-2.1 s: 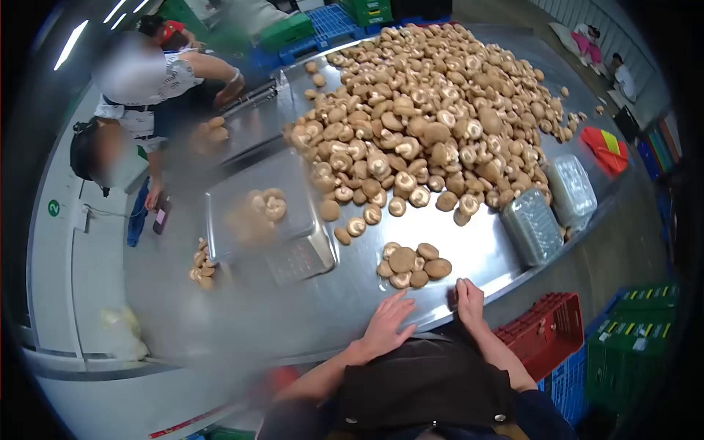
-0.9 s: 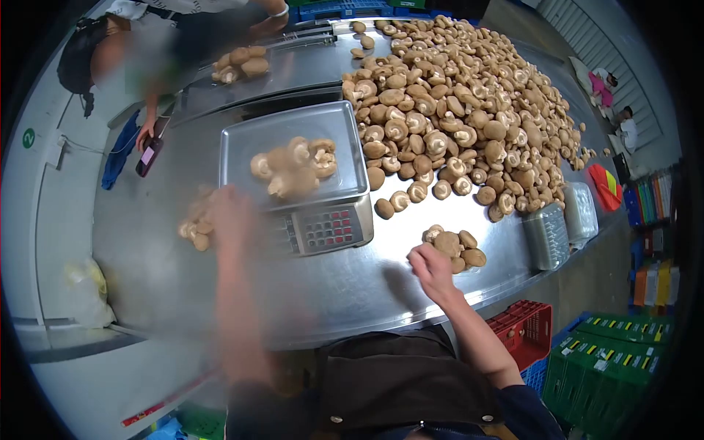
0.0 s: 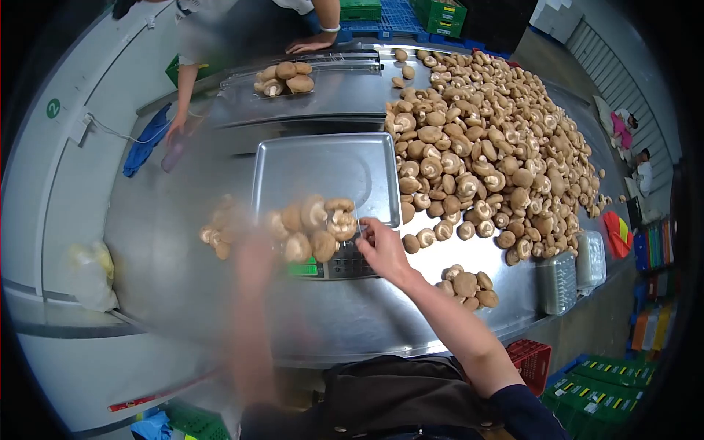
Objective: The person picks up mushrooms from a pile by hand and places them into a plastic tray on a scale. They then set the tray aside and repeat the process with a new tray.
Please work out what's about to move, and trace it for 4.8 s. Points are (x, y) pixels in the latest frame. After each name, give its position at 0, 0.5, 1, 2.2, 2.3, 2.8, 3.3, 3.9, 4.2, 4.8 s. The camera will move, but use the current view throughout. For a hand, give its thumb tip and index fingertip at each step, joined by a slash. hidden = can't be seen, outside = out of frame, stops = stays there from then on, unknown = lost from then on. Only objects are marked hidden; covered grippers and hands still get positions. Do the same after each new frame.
clear plastic tray of mushrooms: (311, 229) (285, 306) (271, 316) stops
clear plastic tray of mushrooms: (466, 288) (466, 288) (466, 288) (465, 290) (466, 291) (439, 265) (338, 203) stops
left hand: (271, 249)/(267, 244) (255, 314)/(251, 313) (234, 315)/(232, 314) (432, 289)/(434, 276) (434, 291)/(436, 278) (395, 278)/(396, 259) (290, 216)/(289, 197) (345, 272)/(345, 261) (424, 318)/(429, 308) (438, 332)/(442, 324)
right hand: (360, 241)/(362, 224) (322, 316)/(325, 300) (313, 327)/(308, 309) (485, 310)/(486, 301) (487, 311)/(488, 302) (475, 285)/(474, 273) (384, 220)/(384, 210) (411, 291)/(407, 298) (443, 304)/(437, 318) (568, 293)/(572, 287)

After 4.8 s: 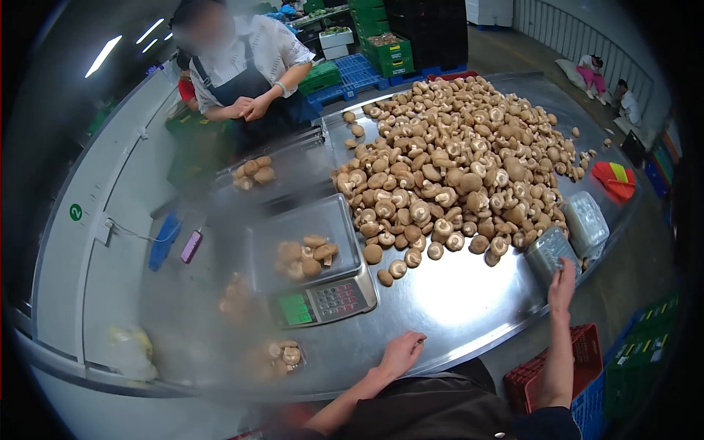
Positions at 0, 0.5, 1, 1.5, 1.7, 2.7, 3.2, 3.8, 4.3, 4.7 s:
left hand: (420, 345)/(424, 338) (433, 345)/(434, 339) (431, 348)/(432, 341) (401, 357)/(403, 349) (397, 359)/(400, 351) (386, 355)/(388, 348) (274, 312)/(273, 305) (280, 275)/(276, 270) (285, 272)/(283, 271) (279, 290)/(275, 285)
right hand: (558, 266)/(562, 259) (555, 280)/(574, 250) (554, 281)/(572, 246) (551, 280)/(571, 245) (552, 281)/(571, 246) (550, 281)/(571, 245) (539, 276)/(547, 254) (414, 356)/(412, 350) stops

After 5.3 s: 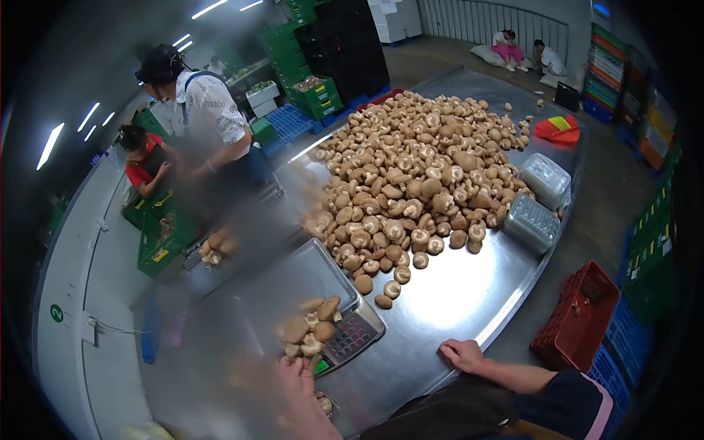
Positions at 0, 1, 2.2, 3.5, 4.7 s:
clear plastic tray of mushrooms: (309, 326) (282, 303) (298, 295) (299, 335) (343, 322)
left hand: (300, 359)/(294, 349) (280, 343)/(271, 333) (289, 332)/(282, 319) (299, 362)/(290, 357) (327, 356)/(318, 347)

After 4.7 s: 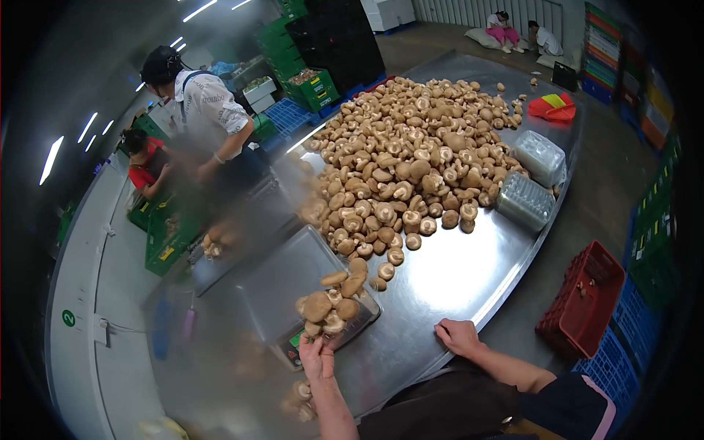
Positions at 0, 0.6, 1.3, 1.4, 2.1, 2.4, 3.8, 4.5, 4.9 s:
clear plastic tray of mushrooms: (332, 301) (329, 301) (234, 350) (231, 352) (256, 367) (258, 366) (250, 356) stops
clear plastic tray: hidden hidden hidden hidden hidden hidden (517, 193) (439, 303) (425, 294)
left hand: (320, 337)/(312, 329) (315, 340)/(307, 329) (233, 377)/(229, 374) (226, 379)/(223, 377) (227, 370)/(228, 370) (229, 373)/(231, 373) (453, 291)/(454, 293) (422, 297)/(419, 284) (404, 310)/(403, 310)
right hand: (437, 328)/(442, 330) (437, 329)/(442, 331) (435, 330)/(440, 332) (435, 331)/(441, 333) (433, 330)/(440, 333) (431, 330)/(438, 332) (522, 213)/(527, 175) (456, 296)/(437, 308) (449, 282)/(444, 278)

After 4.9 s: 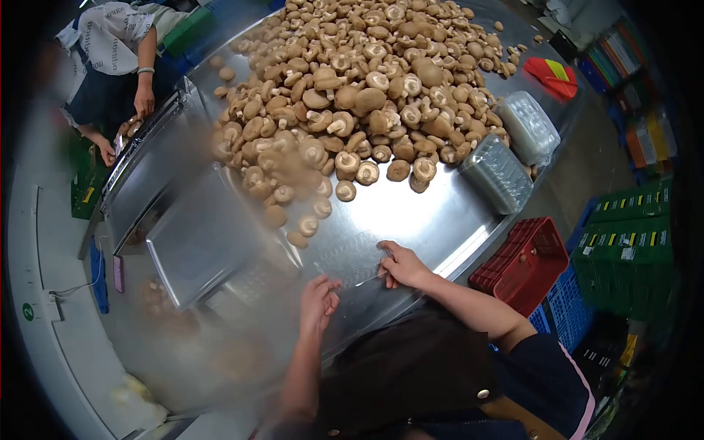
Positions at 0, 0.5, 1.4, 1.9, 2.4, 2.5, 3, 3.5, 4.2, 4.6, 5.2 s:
clear plastic tray: (352, 267) (323, 181) (331, 213) (223, 237) (209, 243) (202, 248) (198, 250) (207, 248) (120, 183) stops
left hand: (326, 282)/(326, 277) (295, 190)/(295, 182) (303, 250)/(292, 221) (203, 274)/(202, 257) (195, 295)/(188, 283) (231, 294)/(228, 279) (167, 282)/(165, 265) (184, 248)/(181, 236) (250, 302)/(236, 281) (286, 192)/(254, 181) (314, 208)/(279, 195)
right hand: (384, 259)/(379, 248) (347, 167)/(344, 172) (374, 209)/(369, 192) (251, 232)/(248, 211) (297, 222)/(286, 195) (295, 226)/(287, 198) (238, 278)/(227, 242) (210, 242)/(205, 209) (301, 254)/(289, 233) (354, 219)/(347, 200) (496, 188)/(516, 160)

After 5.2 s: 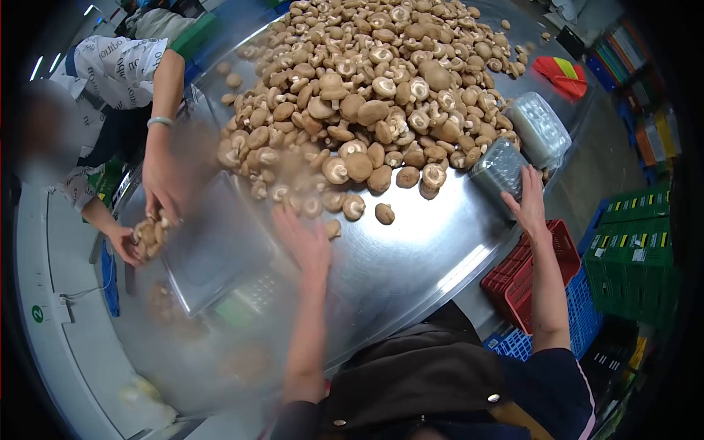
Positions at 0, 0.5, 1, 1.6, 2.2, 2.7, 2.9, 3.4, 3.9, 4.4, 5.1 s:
clear plastic tray: (500, 173) (502, 169) (453, 232) (386, 256) (365, 198) (331, 219) (273, 224) (225, 247) (214, 249) (212, 252) (206, 253)
left hand: (322, 218)/(287, 204) (358, 231)/(326, 211) (392, 265)/(375, 235) (361, 267)/(360, 260) (340, 206)/(340, 202) (303, 251)/(299, 236) (244, 263)/(243, 251) (204, 284)/(200, 275) (220, 264)/(193, 242) (214, 271)/(180, 252) (202, 278)/(173, 261)
right hand: (507, 194)/(526, 165) (508, 202)/(527, 163) (497, 236)/(492, 218) (419, 257)/(417, 240) (399, 193)/(399, 179) (373, 219)/(372, 198) (306, 224)/(302, 200) (281, 232)/(279, 206) (228, 243)/(208, 225) (248, 232)/(240, 210) (257, 229)/(251, 198)

